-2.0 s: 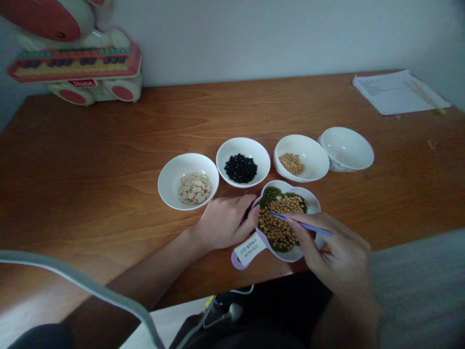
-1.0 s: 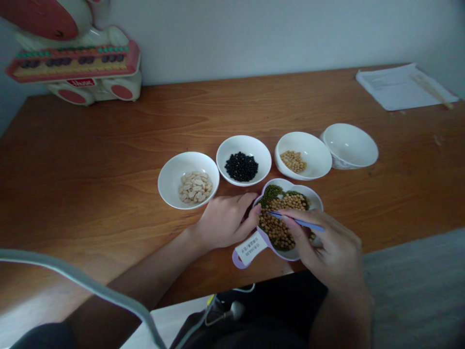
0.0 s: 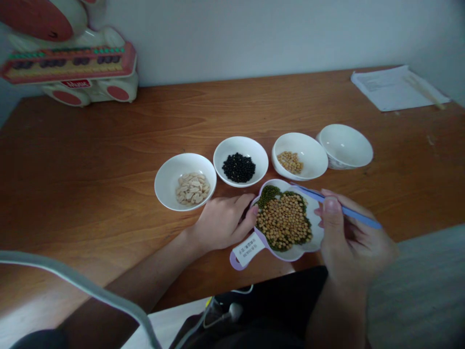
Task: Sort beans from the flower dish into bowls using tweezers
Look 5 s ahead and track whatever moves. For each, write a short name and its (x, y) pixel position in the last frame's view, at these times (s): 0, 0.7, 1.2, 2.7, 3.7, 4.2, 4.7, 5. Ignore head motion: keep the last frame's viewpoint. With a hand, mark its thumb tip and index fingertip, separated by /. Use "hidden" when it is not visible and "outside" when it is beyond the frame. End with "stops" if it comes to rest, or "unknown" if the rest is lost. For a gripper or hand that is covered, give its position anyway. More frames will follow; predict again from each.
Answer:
blue-purple tweezers: (305, 218) (294, 220) (296, 219) (310, 213) (301, 214) (303, 215) (306, 215) (353, 188)

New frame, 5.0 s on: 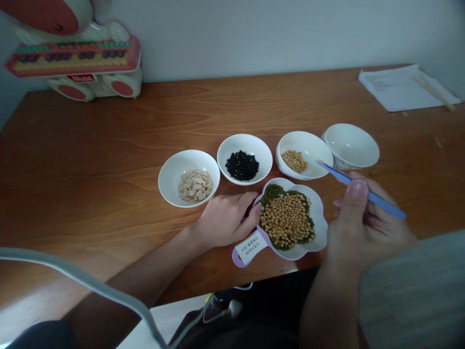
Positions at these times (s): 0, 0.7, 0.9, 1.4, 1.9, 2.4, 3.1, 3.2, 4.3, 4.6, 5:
blue-purple tweezers: (360, 188) (307, 214) (305, 213) (338, 209) (319, 212) (303, 212) (363, 188) (363, 190) (302, 213) stops
right hand: (350, 186)/(349, 175) (298, 216)/(294, 207) (297, 215)/(291, 206) (324, 206)/(321, 196) (310, 210)/(307, 202) (295, 214)/(291, 204) (356, 185)/(354, 175) (353, 188)/(353, 177) (295, 216)/(288, 208) (295, 215)/(289, 208) (296, 216)/(291, 210)

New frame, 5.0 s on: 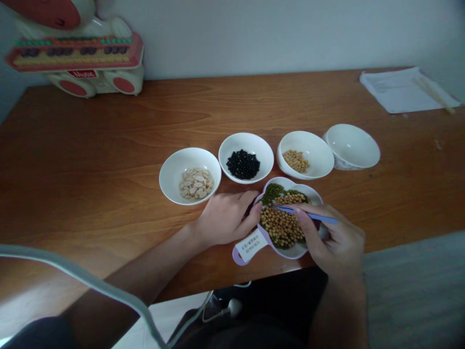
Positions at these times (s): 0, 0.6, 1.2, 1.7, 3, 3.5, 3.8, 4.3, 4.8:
blue-purple tweezers: (304, 213) (305, 213) (370, 197) (363, 204) (364, 228) (347, 268) (334, 269) (329, 264) (338, 261)
right hand: (296, 215)/(291, 209) (295, 215)/(291, 208) (358, 192)/(354, 184) (373, 200)/(353, 196) (362, 229)/(343, 216) (326, 263)/(323, 253) (316, 261)/(314, 251) (314, 255)/(312, 247) (319, 253)/(321, 246)

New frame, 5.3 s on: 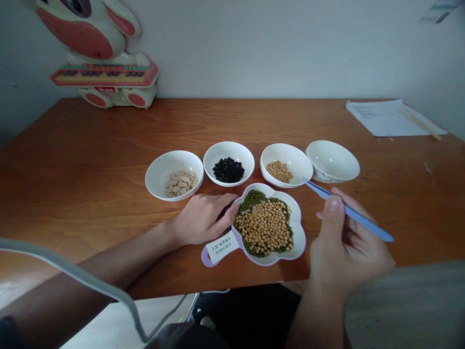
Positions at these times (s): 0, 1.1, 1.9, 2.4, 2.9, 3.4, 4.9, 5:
blue-purple tweezers: (346, 209) (271, 238) (269, 236) (268, 236) (269, 236) (325, 213) (311, 214) (317, 201)
right hand: (327, 201)/(329, 194) (259, 237)/(257, 225) (258, 233)/(254, 224) (257, 235)/(255, 225) (258, 235)/(255, 225) (305, 209)/(308, 200) (291, 209)/(293, 199) (303, 197)/(305, 188)

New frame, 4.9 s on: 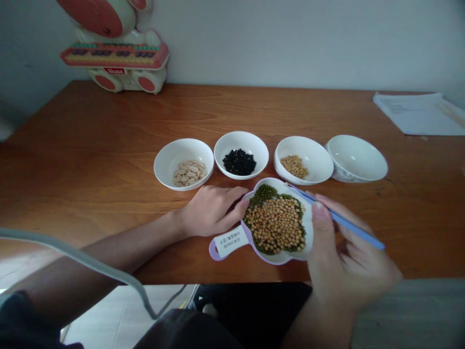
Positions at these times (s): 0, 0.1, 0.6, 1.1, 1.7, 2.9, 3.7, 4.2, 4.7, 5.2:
blue-purple tweezers: (333, 215) (341, 201) (292, 234) (281, 231) (286, 229) (358, 197) (282, 225) stops
right hand: (310, 208)/(313, 197) (324, 196)/(328, 186) (278, 232)/(275, 219) (270, 230)/(265, 219) (274, 229)/(270, 218) (334, 192)/(339, 177) (271, 225)/(266, 216) stops

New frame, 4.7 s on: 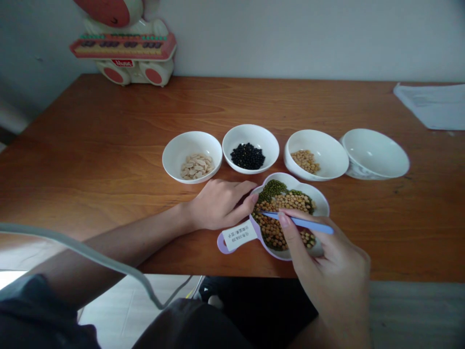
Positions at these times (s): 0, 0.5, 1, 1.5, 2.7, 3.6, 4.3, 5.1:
blue-purple tweezers: (296, 221) (294, 219) (323, 224) (362, 231) (295, 221) (302, 222) (297, 224) (294, 224)

